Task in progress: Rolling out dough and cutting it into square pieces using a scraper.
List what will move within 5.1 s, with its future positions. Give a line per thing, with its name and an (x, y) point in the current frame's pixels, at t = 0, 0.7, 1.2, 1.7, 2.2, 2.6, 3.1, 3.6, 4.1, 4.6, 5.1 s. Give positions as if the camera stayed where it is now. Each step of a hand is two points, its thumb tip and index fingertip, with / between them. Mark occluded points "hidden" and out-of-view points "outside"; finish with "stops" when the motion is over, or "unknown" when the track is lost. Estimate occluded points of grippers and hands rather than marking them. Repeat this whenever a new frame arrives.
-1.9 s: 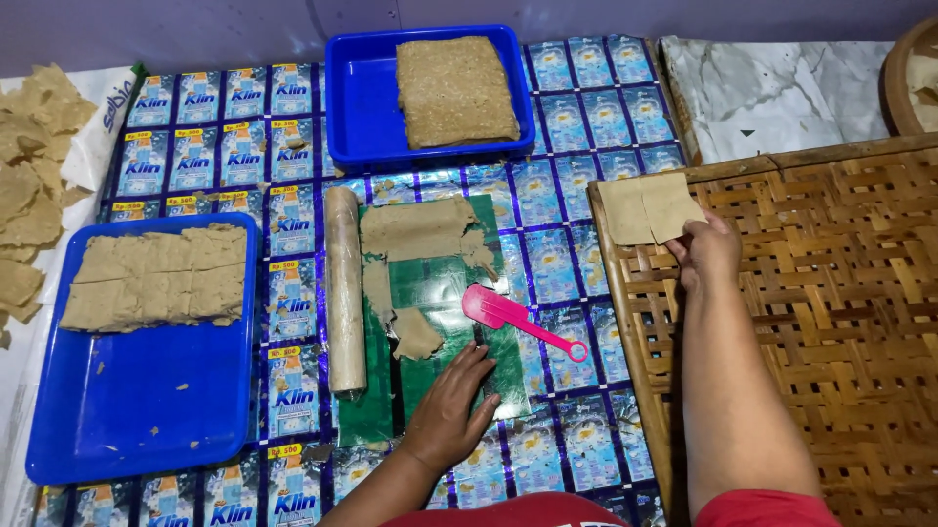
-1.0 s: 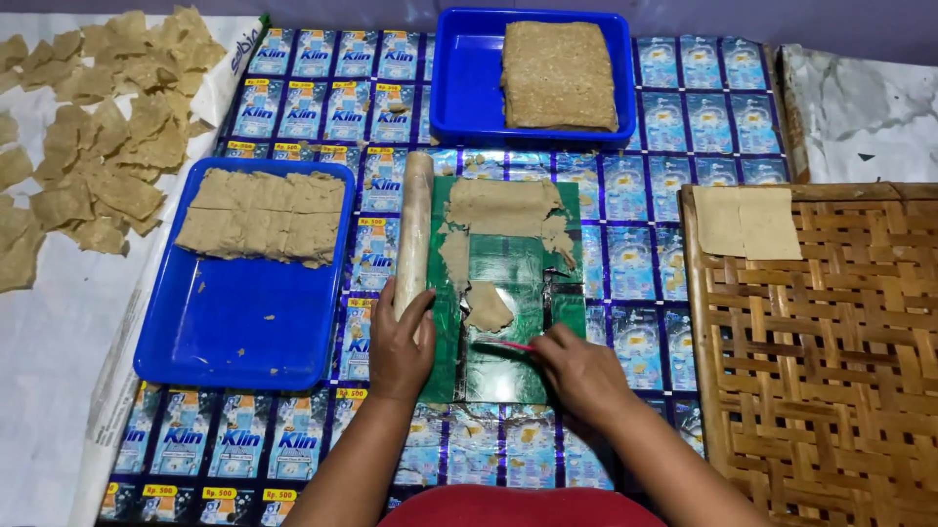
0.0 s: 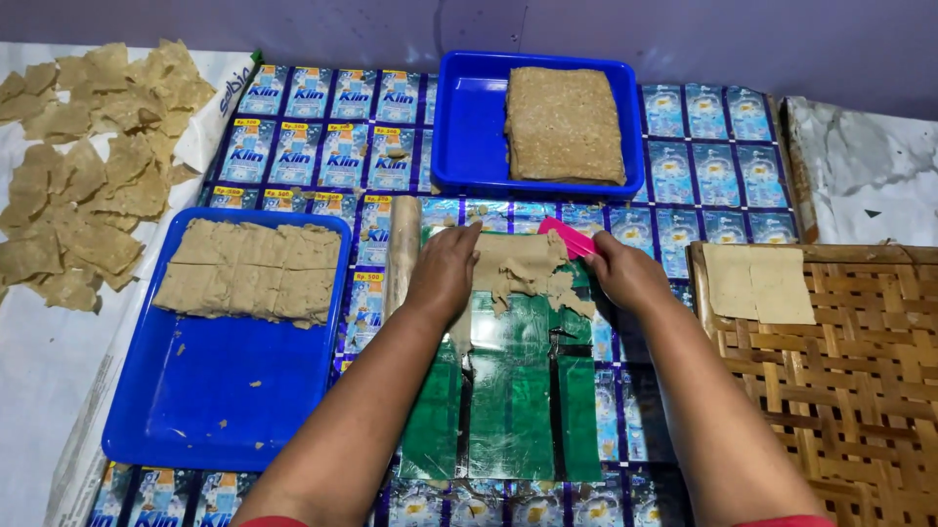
pink plastic scraper: (579, 243) (569, 289) (550, 287) (479, 304) (466, 295) (643, 329) (652, 333) stops
wooden rolling pin: (403, 263) (403, 263) (403, 263) (403, 263) (403, 263) (403, 263) (403, 263) (403, 263) (403, 263) (431, 341) (507, 288)
worked lump of dough: (516, 263) (523, 283) (527, 286) (504, 289) (504, 287) (503, 284) (521, 286) (512, 282) (500, 279) stops
left hand: (477, 253)/(480, 225) (531, 296)/(529, 259) (522, 310)/(531, 268) (462, 320)/(455, 272) (455, 336)/(451, 276) (441, 308)/(450, 288) (484, 287)/(504, 254) (502, 300)/(514, 269) (432, 316)/(455, 257) (406, 379)/(406, 325) (476, 278)/(459, 270)
right hand: (594, 258)/(598, 254) (564, 316)/(578, 316) (550, 314)/(561, 310) (480, 332)/(496, 328) (471, 323)/(484, 317) (637, 351)/(645, 358) (524, 335)/(518, 320) (528, 304)/(520, 292) (535, 304)/(521, 291) (563, 286)/(554, 257) (551, 258)/(564, 271)

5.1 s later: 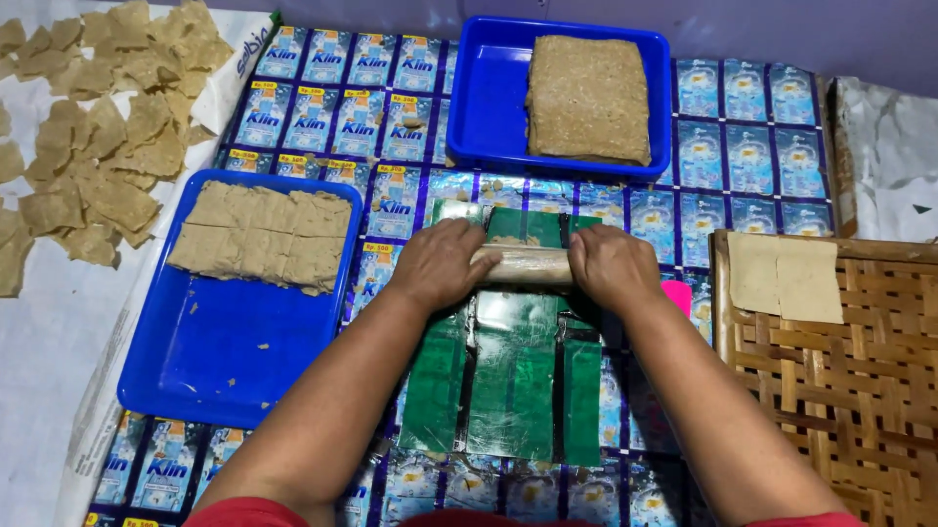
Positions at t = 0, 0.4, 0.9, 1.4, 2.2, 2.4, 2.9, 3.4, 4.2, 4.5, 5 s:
wooden rolling pin: (525, 266) (520, 270) (523, 280) (525, 285) (521, 276) (519, 271) (504, 304) (507, 351) (512, 287) (506, 325) (507, 308)
left hand: (494, 254)/(478, 246) (471, 243)/(463, 251) (473, 250)/(473, 216) (476, 244)/(475, 200) (472, 225)/(469, 181) (461, 215)/(460, 170) (457, 278)/(455, 238) (455, 359)/(456, 315) (458, 249)/(456, 205) (460, 309)/(458, 268) (468, 279)/(456, 240)
right hand: (573, 238)/(585, 252) (566, 246)/(577, 259) (578, 256)/(584, 218) (582, 256)/(599, 213) (581, 237)/(598, 190) (569, 222)/(594, 175) (558, 281)/(587, 238) (553, 367)/(589, 323) (563, 250)/(585, 208) (561, 313)/(586, 269) (553, 284)/(586, 241)

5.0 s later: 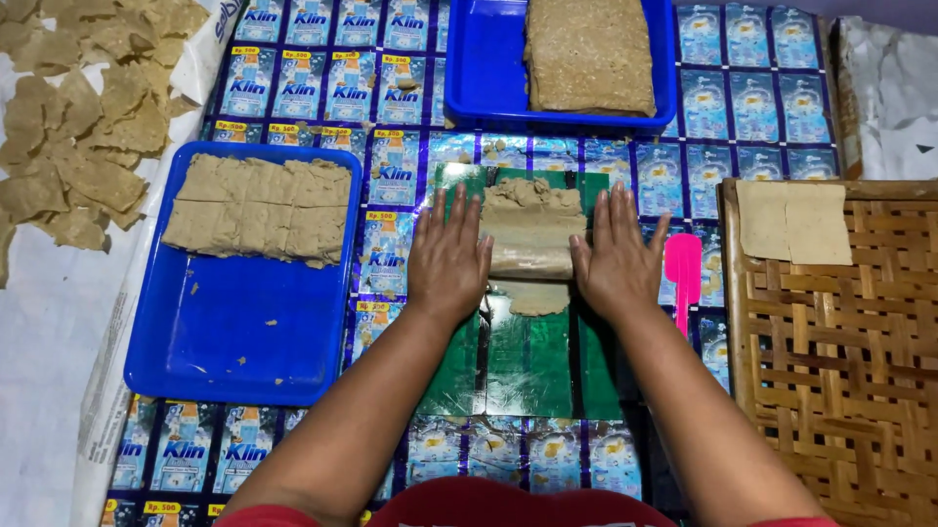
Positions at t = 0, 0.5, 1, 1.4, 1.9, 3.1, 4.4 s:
wooden rolling pin: (531, 262) (535, 229) (524, 229) (532, 235) (544, 261) (521, 267) (519, 275)
left hand: (490, 235)/(475, 198) (513, 215)/(506, 179) (543, 290)/(531, 286) (514, 252)/(499, 204) (586, 226)/(600, 200) (496, 246)/(491, 212) (483, 260)/(475, 223)
right hand: (573, 239)/(604, 194) (577, 173)/(594, 139) (575, 175)/(591, 142) (547, 255)/(580, 228) (546, 319)/(586, 274) (550, 255)/(572, 218) (553, 268)/(577, 227)

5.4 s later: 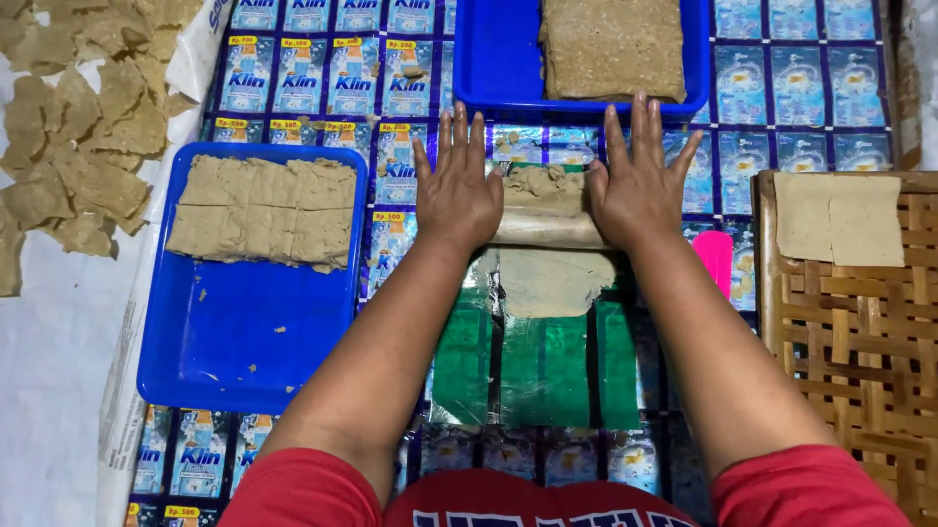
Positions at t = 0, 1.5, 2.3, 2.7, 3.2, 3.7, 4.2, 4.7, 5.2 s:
pink plastic scraper: (714, 266) (714, 266) (711, 291) (678, 333) (594, 387) (593, 348) (594, 306) (581, 277) (509, 343)
wooden rolling pin: (545, 228) (542, 228) (492, 259) (428, 255) (430, 260) (431, 258) stops
left hand: (495, 171)/(472, 118) (497, 151)/(472, 111) (466, 324)/(428, 300) (458, 334)/(420, 288) (456, 338)/(423, 292) (457, 337)/(424, 292) stops
right hand: (595, 162)/(617, 107) (590, 158)/(614, 109) (690, 321)/(722, 301) (670, 344)/(682, 337) (589, 390)/(603, 386) (593, 356)/(607, 349) (593, 318)/(609, 307) (582, 291)/(601, 283) (517, 355)/(532, 340)

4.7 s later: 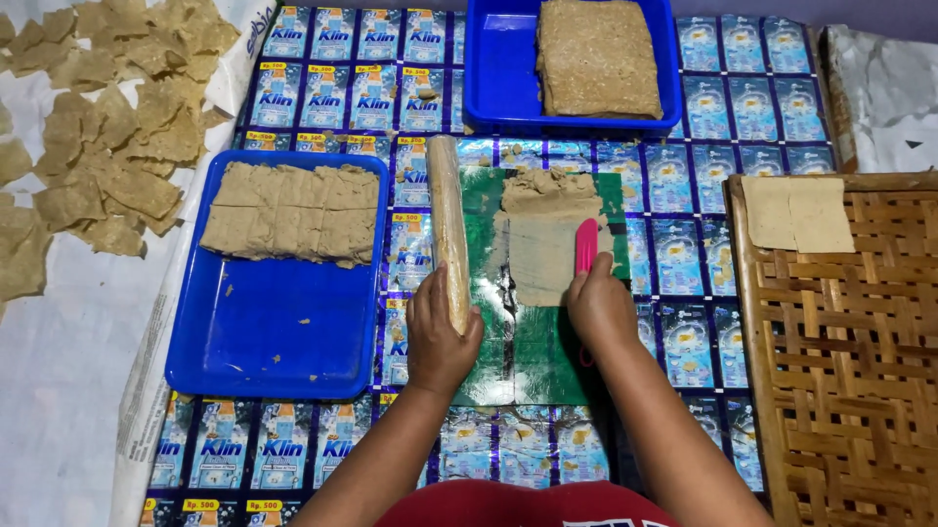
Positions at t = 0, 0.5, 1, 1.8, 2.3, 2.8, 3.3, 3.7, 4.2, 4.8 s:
pink plastic scraper: (585, 253) (525, 311) (522, 278) (650, 243) (626, 238) (599, 239) (565, 239) (536, 237) (639, 287) (606, 291)
right hand: (581, 276)/(596, 270) (523, 337)/(535, 325) (521, 304)/(530, 294) (670, 257)/(669, 250) (647, 238)/(644, 240) (608, 240)/(611, 242) (575, 245)/(579, 241) (544, 243)/(547, 239) (655, 298)/(655, 294) (623, 299)/(619, 294)

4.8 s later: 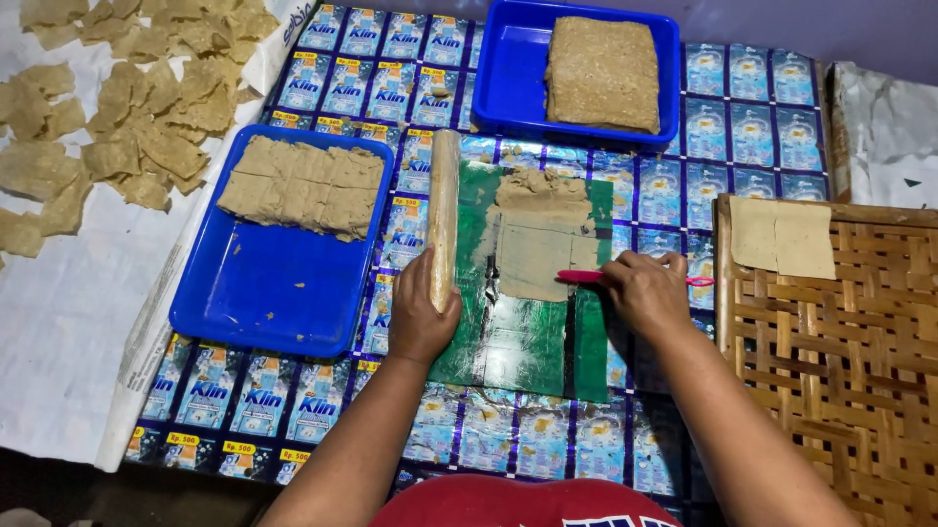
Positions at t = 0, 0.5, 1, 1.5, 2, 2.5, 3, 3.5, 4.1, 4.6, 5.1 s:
pink plastic scraper: (595, 278) (547, 271) (617, 269) (625, 268) (636, 254) (593, 313) (532, 295) (516, 339) (605, 293) (592, 276) (536, 252)
thin cut dough square: hidden hidden (539, 251) (539, 251) (539, 251) (539, 251) (539, 251) (539, 251) (539, 251) (539, 251) (519, 250)
small dough scrap: hidden hidden hidden (586, 256) (614, 211) (625, 204) stops
trimmed dough strip: hidden hidden (533, 289) (533, 289) (533, 289) (533, 289) (527, 287) (496, 298) stops
left hand: (452, 292)/(432, 247) (452, 290)/(431, 246) (453, 290)/(432, 247) (455, 291)/(434, 248) (455, 293)/(435, 248) (451, 295)/(432, 252) (468, 293)/(441, 253) (476, 293)/(483, 272) (497, 314)/(496, 299) (505, 268)/(515, 254) (496, 206)/(531, 234)
right hand: (612, 288)/(609, 283) (558, 280)/(559, 279) (631, 288)/(626, 271) (630, 275)/(615, 264) (635, 267)/(644, 275) (579, 328)/(588, 348) (535, 335)/(537, 300) (540, 359)/(533, 327) (594, 315)/(584, 331) (586, 293)/(585, 309) (546, 296)/(550, 271)

